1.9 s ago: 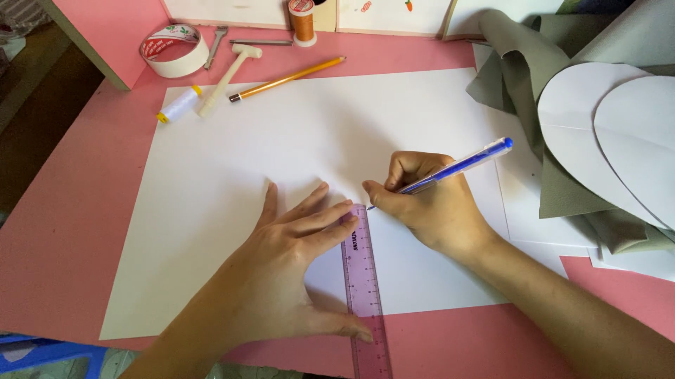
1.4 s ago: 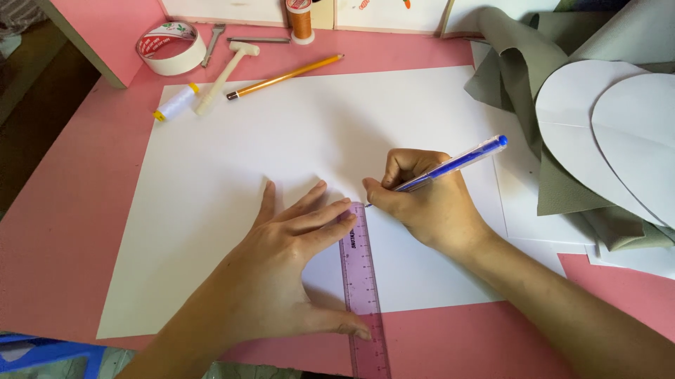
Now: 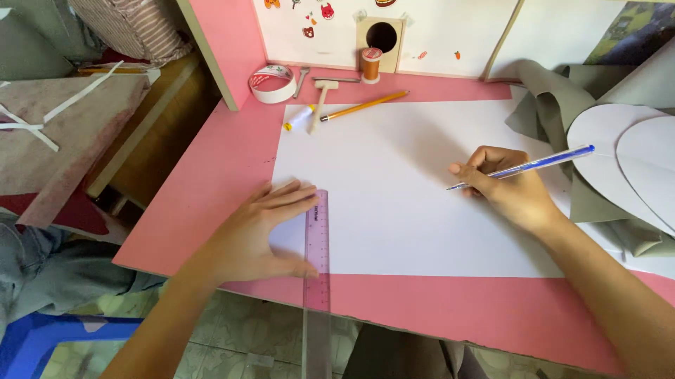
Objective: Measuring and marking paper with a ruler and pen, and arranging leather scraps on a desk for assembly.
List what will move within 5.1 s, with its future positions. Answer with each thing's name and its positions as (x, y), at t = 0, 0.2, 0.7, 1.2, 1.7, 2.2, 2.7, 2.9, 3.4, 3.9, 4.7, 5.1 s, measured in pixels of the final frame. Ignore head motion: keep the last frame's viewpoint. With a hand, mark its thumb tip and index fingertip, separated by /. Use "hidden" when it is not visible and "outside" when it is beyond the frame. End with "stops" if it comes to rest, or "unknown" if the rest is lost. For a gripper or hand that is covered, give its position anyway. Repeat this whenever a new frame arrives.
pink transparent ruler: (316, 290) (314, 289) (310, 276) (311, 271) (312, 264) (312, 263) (312, 264) (312, 265) (257, 267) (237, 272) (236, 259) (237, 256)
blue ballpoint pen: (522, 167) (477, 161) (384, 162) (382, 164) (376, 164) (374, 165) (373, 166) (374, 167) (387, 156) (381, 158) (312, 161) (313, 161)
left hand: (314, 279)/(318, 197) (312, 278)/(317, 196) (306, 286)/(316, 201) (310, 282)/(317, 199) (309, 284)/(317, 198) (308, 284)/(316, 198) (309, 283)/(317, 198) (309, 284)/(317, 199) (256, 275)/(269, 193) (235, 276)/(252, 196) (230, 278)/(248, 196) (229, 280)/(248, 197)
right hand: (449, 166)/(471, 185) (398, 160)/(420, 176) (326, 165)/(348, 175) (326, 169)/(355, 177) (328, 175)/(353, 184) (328, 178)/(351, 186) (329, 179)/(352, 187) (330, 180)/(353, 186) (335, 167)/(360, 176) (328, 170)/(354, 179) (264, 168)/(283, 179) (266, 169)/(284, 179)

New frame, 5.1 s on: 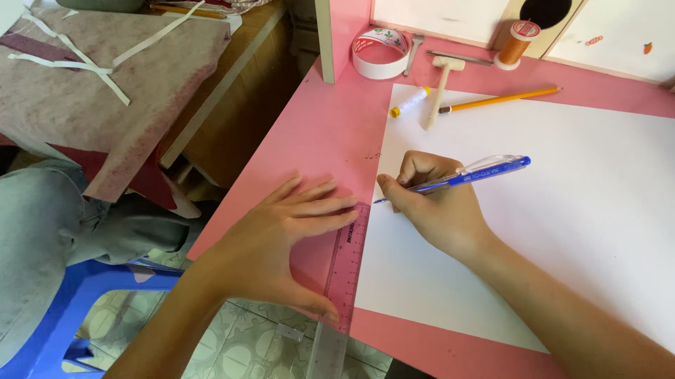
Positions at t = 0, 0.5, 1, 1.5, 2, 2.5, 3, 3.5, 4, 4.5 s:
pink transparent ruler: (343, 293) (343, 288) (343, 289) (342, 290) (334, 310) hidden hidden hidden (569, 311) (645, 325)
blue ballpoint pen: (454, 181) (440, 181) (440, 181) (438, 183) (463, 263) outside outside outside outside outside
large white paper sheet: (536, 216) (536, 216) (536, 216) (536, 216) (556, 223) (537, 275) (545, 265) (593, 264) (626, 252) outside
white thread spool with yellow ends: (410, 102) (410, 102) (410, 102) (410, 102) (410, 102) (410, 102) (358, 214) (358, 158) (370, 155) (370, 155)
left hand: (332, 323)/(359, 214) (333, 324)/(360, 212) (334, 322)/(362, 213) (333, 324)/(360, 212) (337, 305)/(344, 194) (302, 197)/(315, 152) (396, 201)/(411, 179) (394, 113)/(383, 110) (645, 170)/(652, 140) outside/(663, 203)
right hand: (382, 178)/(408, 197) (376, 185)/(410, 202) (378, 188)/(414, 201) (376, 189)/(411, 203) (429, 214)/(446, 217) (505, 378)/(522, 308) (671, 344)/outside outside outside outside

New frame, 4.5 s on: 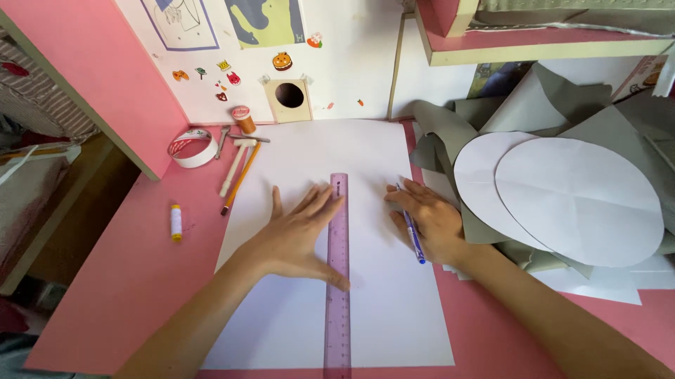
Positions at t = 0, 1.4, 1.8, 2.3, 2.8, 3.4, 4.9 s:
left hand: (356, 296)/(342, 200) (346, 314)/(342, 205) stops

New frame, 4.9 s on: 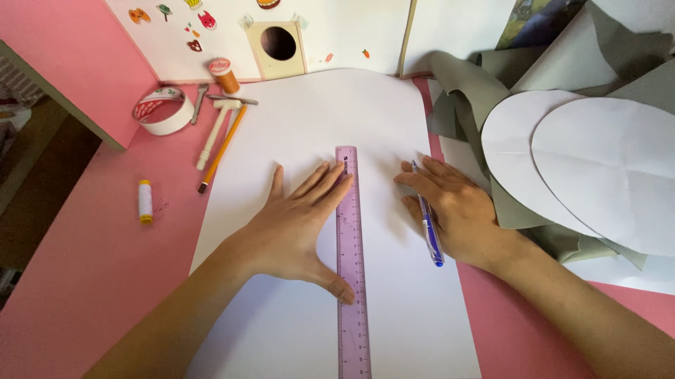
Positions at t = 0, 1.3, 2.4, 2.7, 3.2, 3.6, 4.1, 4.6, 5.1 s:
pink transparent ruler: (351, 263) (308, 353) (358, 191) stops
blue ballpoint pen: (428, 221) (454, 253) stops
large white paper sheet: (330, 221) (334, 254) (331, 215) stops
left hand: (353, 307)/(350, 174) (313, 371)/outside (366, 230)/(357, 146) (366, 227)/(358, 138) (365, 225)/(359, 139) (364, 232)/(359, 140) stops
right hand: (406, 199)/(400, 178) (437, 245)/(429, 213) (431, 240)/(425, 211) stops

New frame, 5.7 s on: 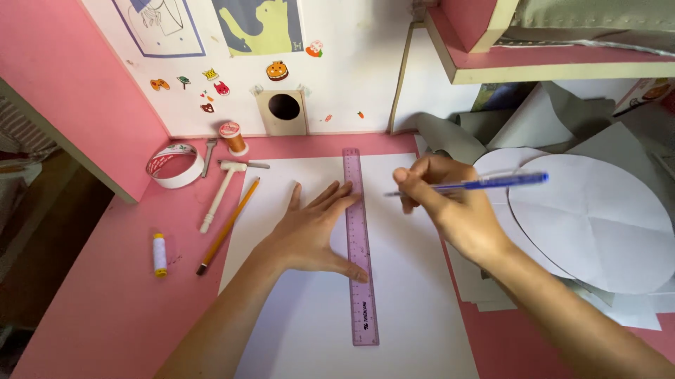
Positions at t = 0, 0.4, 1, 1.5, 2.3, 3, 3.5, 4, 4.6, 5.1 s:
pink transparent ruler: (358, 239) (355, 238) (356, 238) (356, 239) (355, 240) (352, 242) (350, 239) (350, 217) (364, 319) (369, 316)
blue ballpoint pen: (471, 185) (413, 208) (409, 210) (407, 210) (406, 210) (384, 132) (408, 119) (392, 211) (391, 199) (391, 196)
large white paper sheet: (340, 265) (340, 265) (340, 265) (340, 265) (340, 265) (340, 265) (340, 265) (344, 247) (342, 266) (347, 272)
left hand: (372, 284)/(358, 196) (371, 283)/(355, 197) (370, 283)/(354, 196) (371, 283)/(354, 195) (370, 284)/(354, 197) (368, 282)/(353, 197) (361, 278)/(348, 190) (363, 252)/(346, 179) (384, 352)/(363, 248) (374, 341)/(363, 238)
right hand: (400, 170)/(405, 195) (371, 214)/(390, 227) (371, 221)/(389, 234) (371, 221)/(389, 234) (372, 221)/(388, 234) (366, 151)/(369, 158) (370, 112)/(376, 142) (385, 201)/(374, 179) (384, 189)/(375, 173) (385, 185)/(376, 172)

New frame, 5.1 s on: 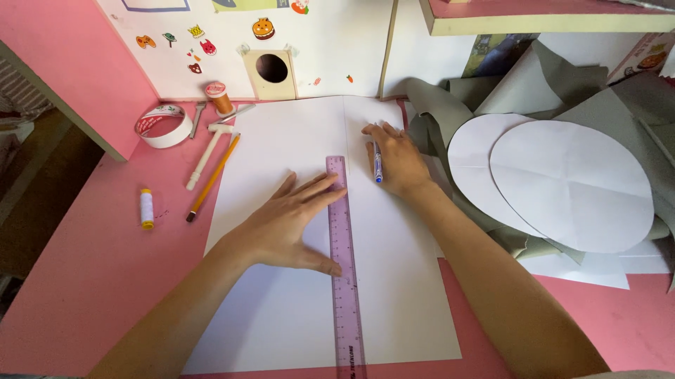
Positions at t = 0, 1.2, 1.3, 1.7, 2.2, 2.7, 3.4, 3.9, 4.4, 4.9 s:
blue ballpoint pen: (378, 158) (396, 138) (414, 133) (419, 229) (411, 240) (410, 241) (425, 314) (422, 321) (420, 322) (430, 231)
right hand: (371, 146)/(363, 134) (374, 109)/(369, 100) (373, 116)/(371, 111) (375, 225)/(407, 244) (369, 238)/(401, 254) (370, 241)/(399, 257) (368, 317)/(411, 329) (366, 321)/(409, 334) (365, 322)/(408, 334) (374, 231)/(384, 249)

